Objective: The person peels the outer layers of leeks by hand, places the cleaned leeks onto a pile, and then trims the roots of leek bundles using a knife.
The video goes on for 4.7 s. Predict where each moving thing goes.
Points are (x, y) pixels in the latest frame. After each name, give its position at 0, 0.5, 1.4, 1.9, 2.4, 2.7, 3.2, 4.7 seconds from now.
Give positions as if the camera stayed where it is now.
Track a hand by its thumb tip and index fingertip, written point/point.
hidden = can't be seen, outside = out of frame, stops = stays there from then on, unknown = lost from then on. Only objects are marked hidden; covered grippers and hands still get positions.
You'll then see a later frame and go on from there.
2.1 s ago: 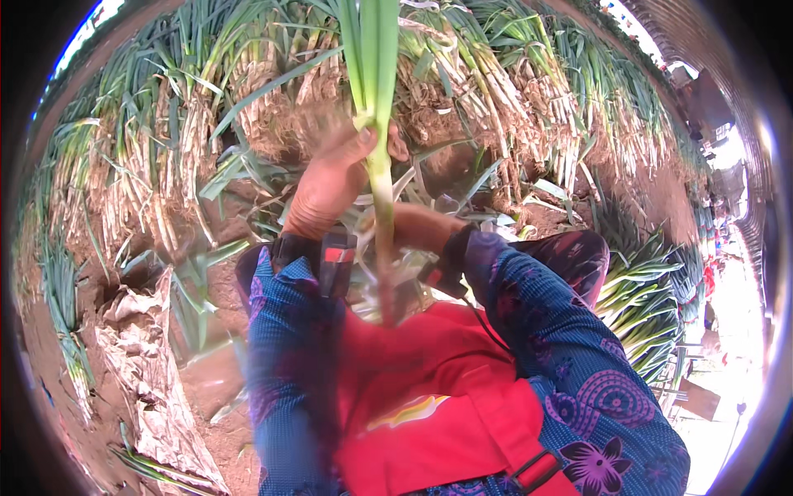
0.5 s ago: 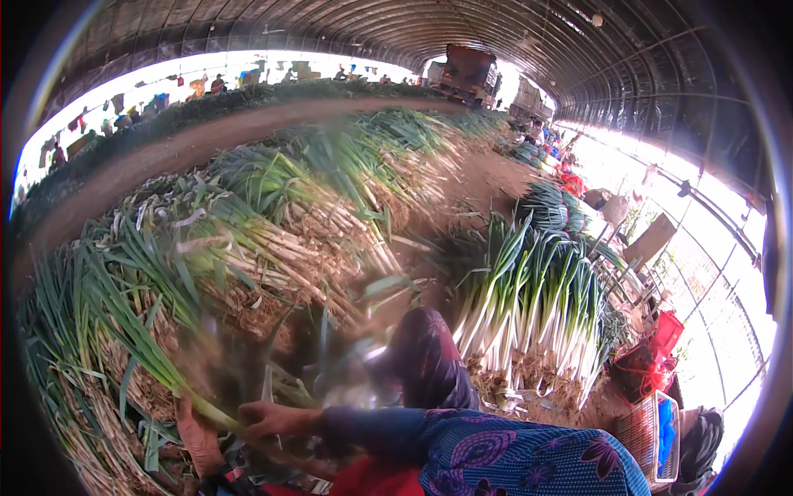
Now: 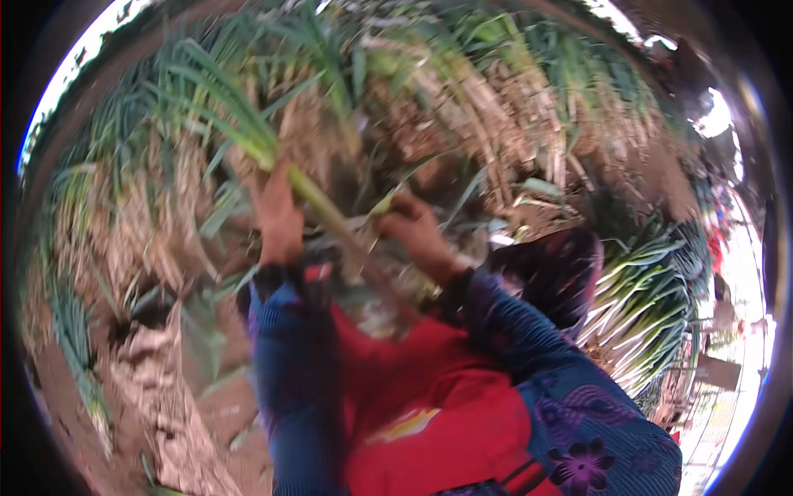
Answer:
large leek with long white stalk: (297, 184) (243, 196) (263, 188) (264, 203) (257, 217) (268, 197) (244, 220) (229, 236)
left hand: (286, 161)/(277, 154) (205, 168)/(197, 176) (246, 193)/(230, 176) (216, 179)/(228, 171) (206, 188)/(219, 181) (232, 153)/(243, 157) (197, 174)/(216, 180) (167, 228)/(175, 236)
right hand: (382, 222)/(376, 213) (483, 196)/(482, 199) (385, 243)/(376, 228) (392, 273)/(375, 276) (380, 284)/(374, 287) (401, 269)/(394, 270) (414, 232)/(404, 233) (434, 199)/(424, 189)

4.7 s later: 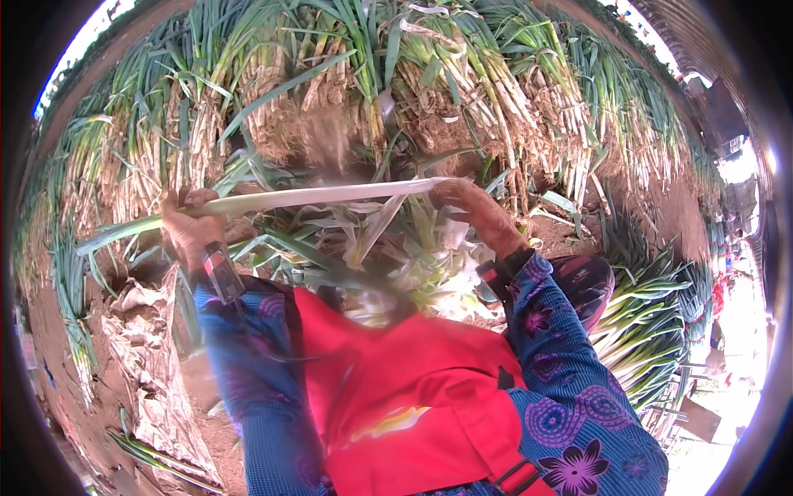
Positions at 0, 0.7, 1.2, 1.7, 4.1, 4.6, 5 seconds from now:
large leek with long white stalk: (235, 205) (244, 179) (258, 173) (387, 136) hidden hidden hidden
bunch of leek peelings and leaves: (403, 260) (403, 260) (403, 260) (403, 260) (385, 262) (402, 235) (414, 221)
left hand: (174, 188)/(181, 197) (204, 158)/(218, 156) (204, 163)/(234, 144) (389, 166)/(398, 149) (332, 277)/(291, 248) (332, 190)/(296, 211) (408, 194)/(411, 199)
right hand: (456, 197)/(447, 185) (409, 213)/(404, 197) (383, 240)/(377, 232) (478, 262)/(445, 259) (489, 267)/(476, 268) (463, 207)/(463, 204) (435, 195)/(431, 196)

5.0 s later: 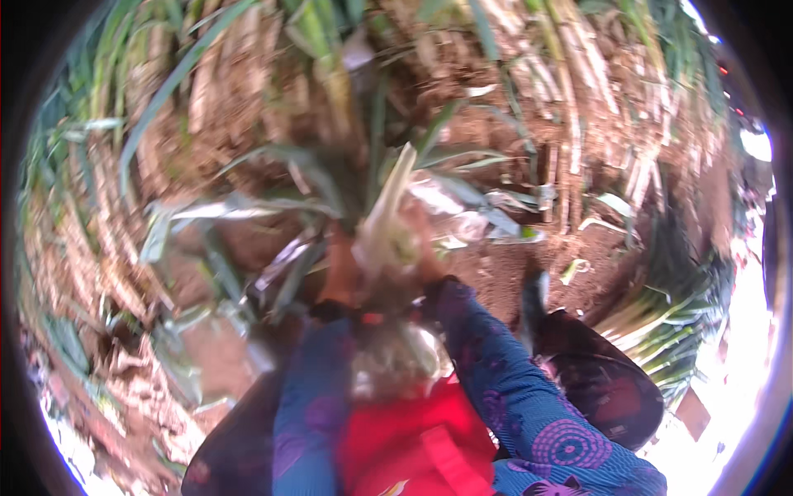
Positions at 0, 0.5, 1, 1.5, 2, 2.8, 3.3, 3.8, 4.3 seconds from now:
bunch of leek peelings and leaves: (396, 254) (441, 319) (441, 304) (444, 308) hidden hidden hidden hidden hidden
thin unpeeled leek: (337, 87) (337, 87) (337, 87) (337, 87) (337, 87) (337, 87) (294, 144) (381, 276) (482, 276)
leek with bright green neck: hidden hidden hidden hidden hidden hidden hidden (262, 155) (328, 230)
left hand: (383, 216)/(390, 213) (456, 322)/(438, 288) (410, 274)/(380, 228) (453, 330)/(429, 315) unknown
right hand: (428, 204)/(422, 200) (442, 322)/(438, 317) (442, 348)/(439, 344) (435, 332)/(432, 329) (580, 9)/(573, 2) (367, 165)/(374, 153) (312, 189)/(298, 204) (425, 314)/(406, 332) (536, 382)/(522, 376)

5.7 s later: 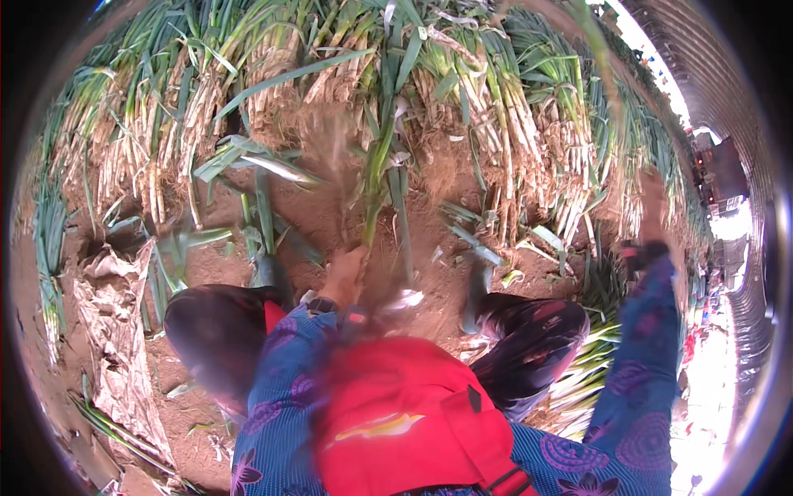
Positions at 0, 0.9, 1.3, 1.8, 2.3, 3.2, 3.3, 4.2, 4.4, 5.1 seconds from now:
thin unpeeled leek: (615, 105) (486, 123) stops
leek with bright green neck: (373, 205) (407, 178) (408, 197) (345, 174) (358, 153) (505, 186) (504, 189) (529, 206) (545, 213) (544, 213)
left hand: (354, 249)/(359, 249) (389, 266)/(381, 252) (376, 256)/(373, 242) (343, 199)/(351, 198) (349, 190)/(355, 181) (475, 219)/(474, 205) (475, 222)/(472, 212) (434, 193)/(443, 197) (364, 192)/(370, 195) (451, 178)/(443, 147)
right hand: (629, 167)/(627, 161) (406, 214)/(395, 219) (398, 209)/(391, 211) (437, 224)/(430, 221) (490, 234)/(486, 230) (526, 176)/(518, 177) (527, 179)/(520, 178) (570, 189)/(556, 179) (596, 199)/(587, 191) (583, 197)/(578, 200)

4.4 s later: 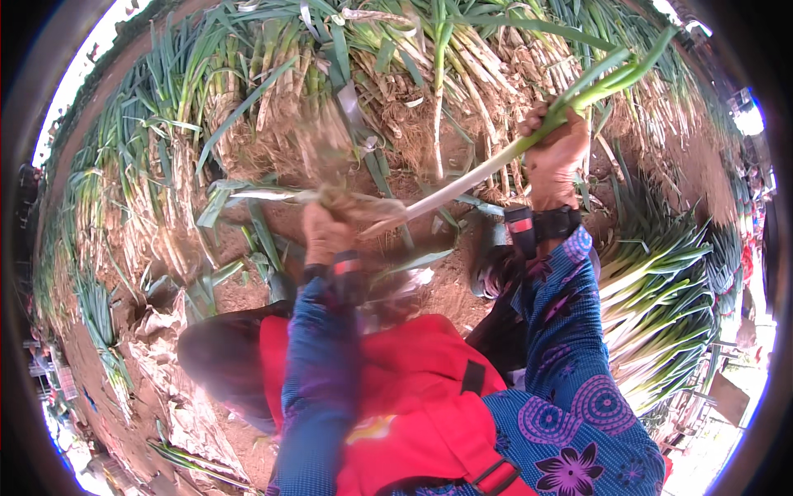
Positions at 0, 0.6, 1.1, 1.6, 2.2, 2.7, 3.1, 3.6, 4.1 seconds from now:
leek with bright green neck: (518, 146) (522, 146) (505, 143) (501, 142) (533, 139) (495, 133) (467, 128) (501, 144) (494, 146)
left hand: (322, 191)/(327, 192) (357, 154)/(346, 125) (420, 190)/(420, 174) (419, 194)/(413, 190) (226, 242)/(225, 237) (426, 184)/(420, 143) (440, 160)/(427, 142) (416, 217)/(406, 181) (372, 201)/(368, 201)
right hand: (570, 108)/(553, 102) (558, 112)/(553, 118) (536, 108)/(530, 113) (534, 112)/(526, 117) (575, 105)/(564, 109) (528, 104)/(515, 105) (473, 104)/(471, 106) (534, 107)/(527, 110) (528, 113)/(521, 120)

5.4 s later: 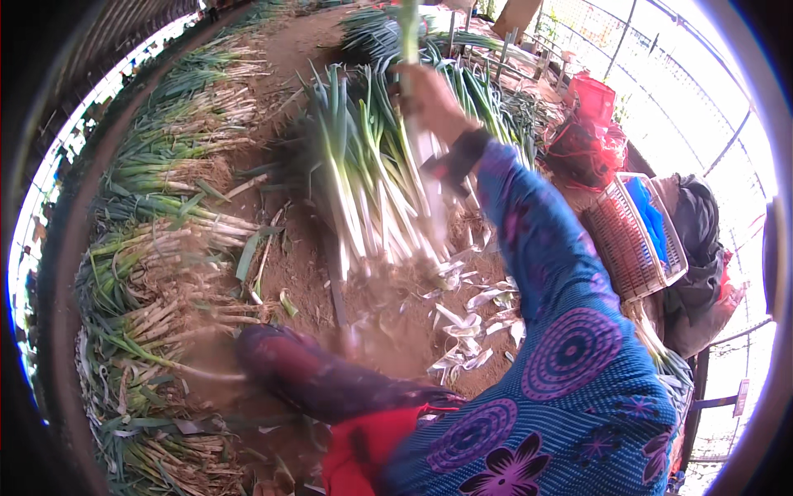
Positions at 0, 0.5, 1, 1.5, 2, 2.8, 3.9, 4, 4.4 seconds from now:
leek with bright green neck: (410, 81) (378, 157) hidden hidden hidden hidden hidden hidden hidden
left hand: (272, 481)/(275, 475) (273, 493)/(278, 491) (379, 452)/(383, 444) (432, 462)/(443, 452) (351, 465)/(362, 463) (281, 476)/(285, 472) (275, 485)/(272, 479) stops
right hand: (407, 72)/(398, 75) (363, 248)/(360, 250) (380, 344)/(378, 343) (294, 368)/(296, 363) (340, 404)/(347, 402) (381, 335)/(390, 338) (366, 341)/(379, 334) (364, 337)/(376, 331) (362, 333)/(372, 328)

